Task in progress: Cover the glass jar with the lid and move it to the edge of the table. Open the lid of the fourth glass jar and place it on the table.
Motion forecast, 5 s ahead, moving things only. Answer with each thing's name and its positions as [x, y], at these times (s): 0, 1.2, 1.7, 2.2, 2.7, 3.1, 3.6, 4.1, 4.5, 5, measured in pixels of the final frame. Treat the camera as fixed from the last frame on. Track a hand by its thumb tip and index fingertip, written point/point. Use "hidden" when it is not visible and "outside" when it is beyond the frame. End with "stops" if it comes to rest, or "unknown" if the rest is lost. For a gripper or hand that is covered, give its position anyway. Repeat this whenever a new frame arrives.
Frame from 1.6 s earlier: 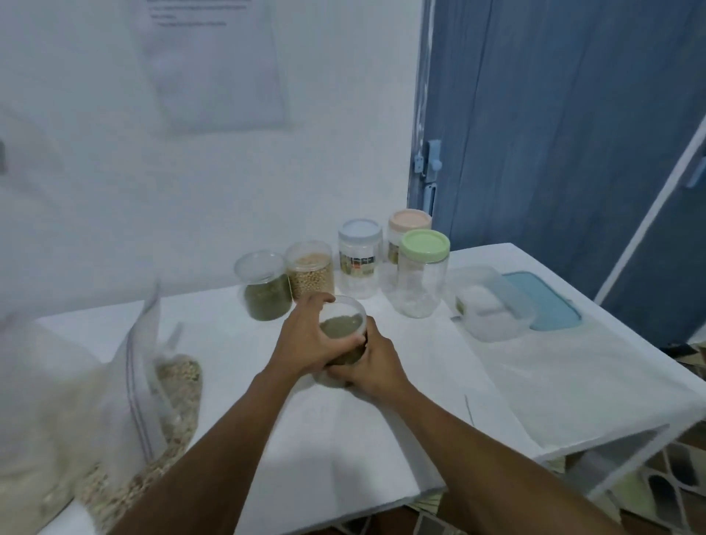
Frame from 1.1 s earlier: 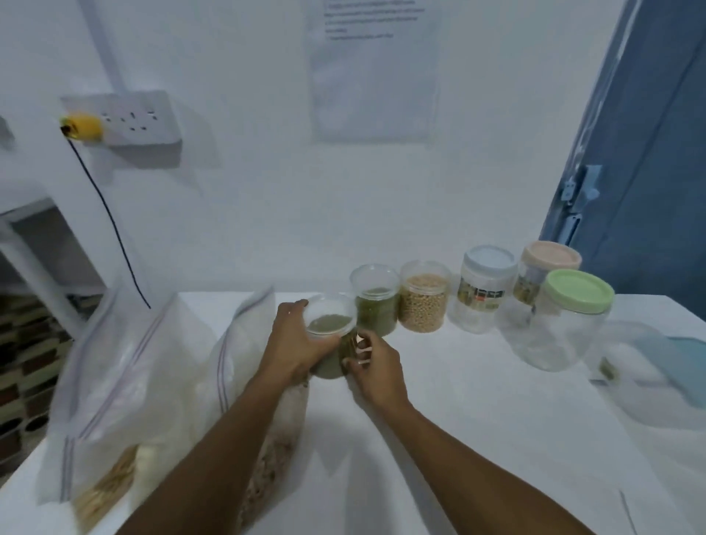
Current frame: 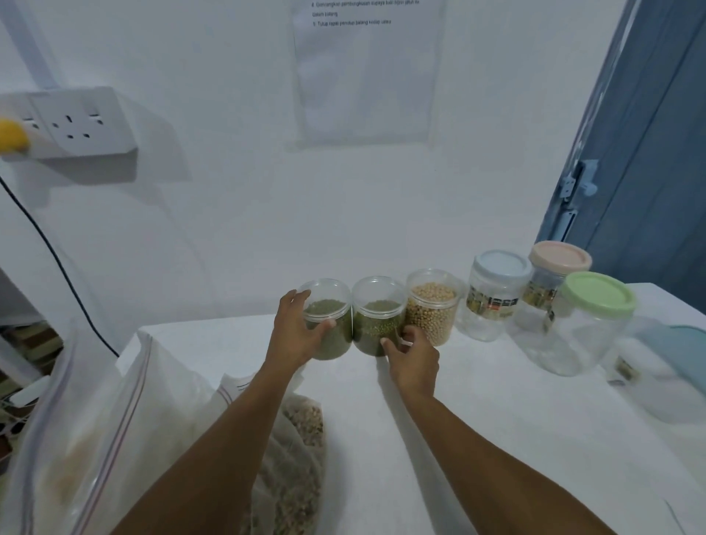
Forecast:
green jar lid: [598, 293] [598, 293] [598, 293] [549, 341] [548, 351] [538, 349] [540, 348] [534, 340] [548, 327] [436, 399]
tall clear glass jar: [576, 335] [576, 335] [576, 335] [555, 401] [567, 422] [578, 430] [597, 437] [620, 452] [637, 459] [672, 464]
left hand: [333, 320]/[307, 291] [401, 348]/[396, 314] [528, 346]/[520, 319] [602, 375]/[579, 319] [617, 366]/[538, 325] [575, 392]/[549, 328] [592, 391]/[554, 313] [596, 374]/[515, 326] [606, 362]/[567, 306] [422, 364]/[422, 382]
right hand: [383, 340]/[399, 331] [501, 375]/[503, 359] [581, 336]/[634, 304] [555, 412]/[563, 359] [536, 426]/[558, 365] [532, 421]/[555, 358] [523, 422]/[555, 373] [518, 423]/[545, 351] [533, 426]/[544, 353] [532, 408]/[554, 344]

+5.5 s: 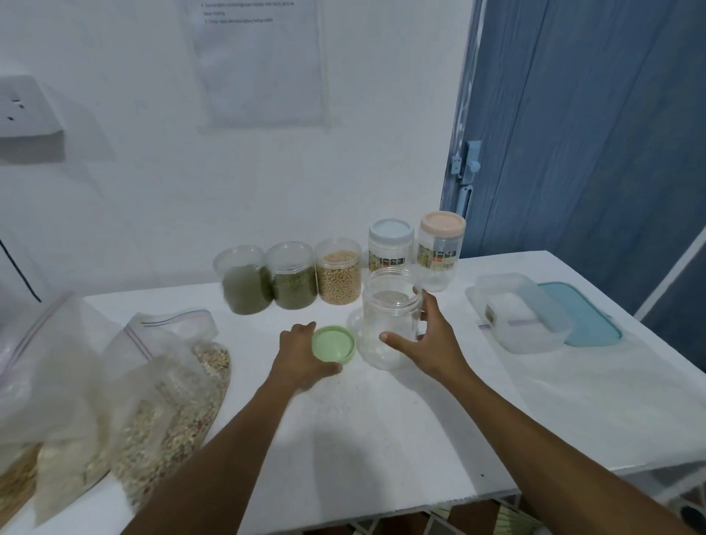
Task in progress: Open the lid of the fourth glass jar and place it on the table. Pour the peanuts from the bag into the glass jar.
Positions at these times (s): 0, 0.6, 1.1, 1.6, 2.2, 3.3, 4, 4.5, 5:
tall clear glass jar: [389, 323] [386, 329] [357, 334] stops
zip bag of peanuts: [171, 403] [171, 403] [119, 434] [122, 427] [208, 401] [209, 405] [205, 397] [198, 403] [227, 403]
left hand: [343, 365]/[315, 328] [288, 354]/[270, 328] [124, 339]/[141, 324] [156, 291]/[155, 279] [227, 288]/[232, 293] [231, 318]/[228, 321] [194, 277]/[204, 285] [202, 266]/[201, 268] [178, 346]/[189, 339]
right hand: [378, 332]/[412, 285] [378, 352]/[414, 345] [276, 384]/[274, 391] [237, 297]/[233, 299] [273, 293]/[279, 287] [259, 312]/[251, 298] [244, 326]/[241, 330] [249, 333]/[246, 341] [324, 294]/[306, 296]

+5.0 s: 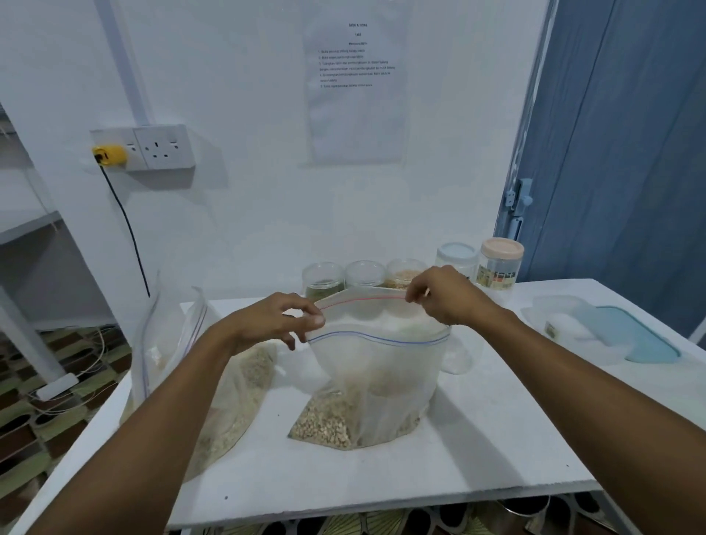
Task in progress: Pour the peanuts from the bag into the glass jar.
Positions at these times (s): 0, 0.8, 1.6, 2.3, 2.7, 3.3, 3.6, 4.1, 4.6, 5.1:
zip bag of peanuts: [370, 373] [362, 375] [365, 318] [373, 276] [377, 264] [385, 258] [389, 250] [388, 233] [390, 233] [397, 235]
left hand: [327, 327]/[325, 326] [324, 374]/[314, 343] [311, 345]/[319, 343] [303, 273]/[301, 280] [300, 244]/[296, 256] [303, 224]/[305, 236] [311, 206]/[314, 215] [306, 198]/[312, 205] [319, 179]/[323, 187] [338, 172]/[339, 180]
right hand: [423, 297]/[406, 299] [325, 298]/[331, 300] [355, 231]/[356, 240] [407, 182]/[405, 194] [422, 176]/[417, 187] [436, 168]/[431, 180] [447, 164]/[441, 177] [442, 149]/[436, 163] [457, 155]/[450, 167] [475, 167]/[468, 175]

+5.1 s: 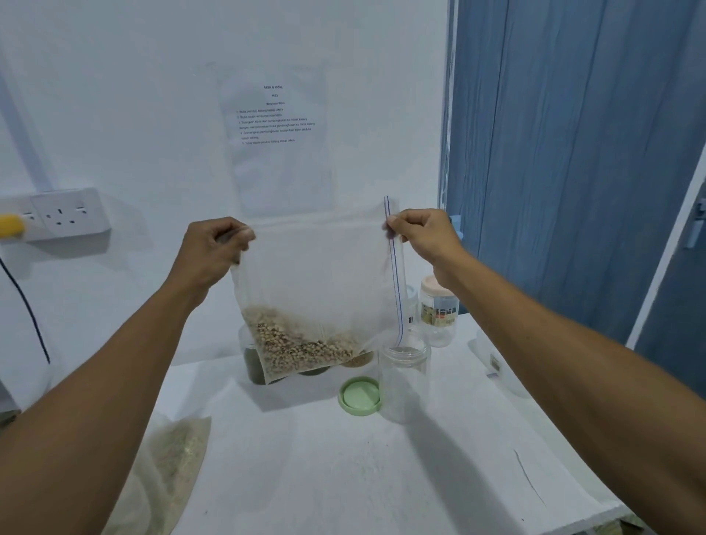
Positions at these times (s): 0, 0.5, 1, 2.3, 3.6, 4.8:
zip bag of peanuts: [320, 292] [325, 287] [328, 278] [342, 271] [344, 262] [342, 258]
left hand: [252, 233]/[253, 241] [260, 220]/[263, 224] [268, 202]/[270, 210] [295, 187]/[297, 191] [299, 175]/[302, 178] [300, 167]/[303, 174]
right hand: [389, 218]/[383, 227] [401, 216]/[393, 224] [412, 213]/[403, 221] [430, 225]/[422, 230] [436, 217]/[427, 222] [440, 219]/[430, 225]

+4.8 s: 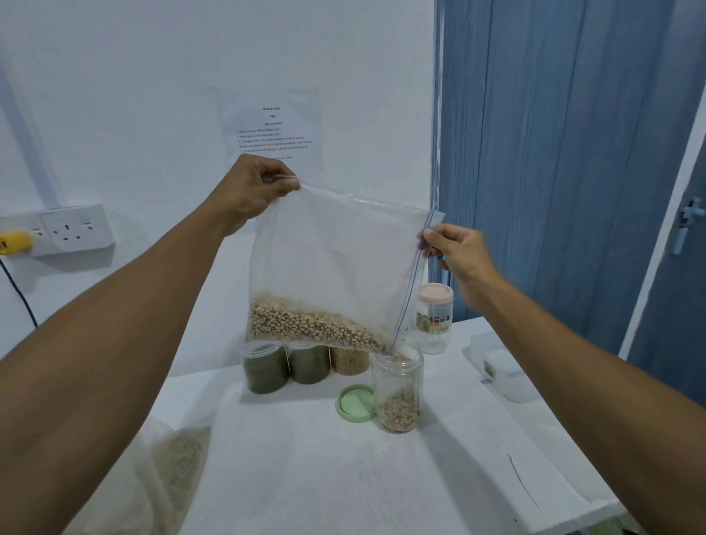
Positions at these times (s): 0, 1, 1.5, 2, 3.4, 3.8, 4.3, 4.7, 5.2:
zip bag of peanuts: [336, 268] [340, 263] [342, 267] [342, 274] [346, 275] [347, 272] stops
left hand: [297, 184]/[299, 190] [304, 178]/[304, 183] [304, 183]/[304, 193] [297, 183]/[283, 201] [305, 186]/[295, 187] [308, 181]/[297, 179] [311, 182]/[298, 179] [311, 181]/[298, 176] [320, 172]/[304, 162]

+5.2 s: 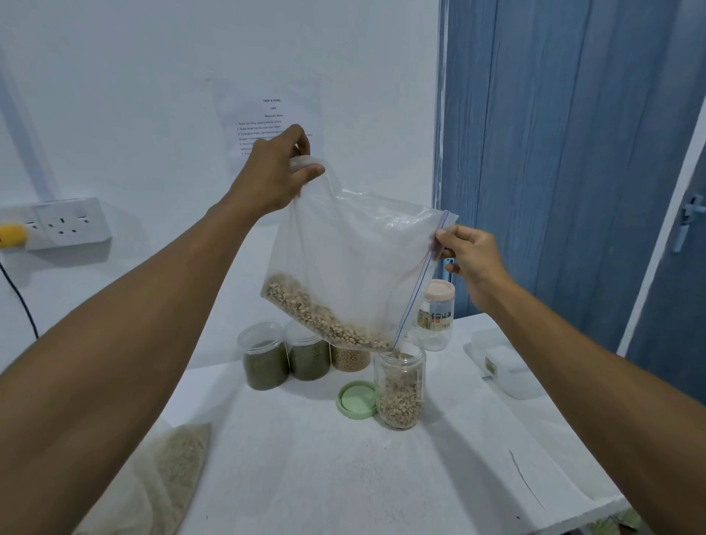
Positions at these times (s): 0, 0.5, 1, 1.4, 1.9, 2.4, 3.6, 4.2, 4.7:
left hand: [323, 165]/[306, 155] [326, 173]/[309, 163] [296, 225]/[287, 203] [295, 219]/[290, 218] [306, 212]/[294, 206] [328, 237]/[306, 203] [294, 242]/[316, 224] [296, 233]/[316, 217] [300, 228]/[316, 212]
right hand: [439, 231]/[430, 239] [444, 231]/[435, 239] [439, 232]/[430, 238] [436, 231]/[428, 237] [444, 230]/[436, 238] [454, 231]/[447, 239] [460, 232]/[452, 240] [466, 237]/[458, 244] [466, 237]/[460, 244]

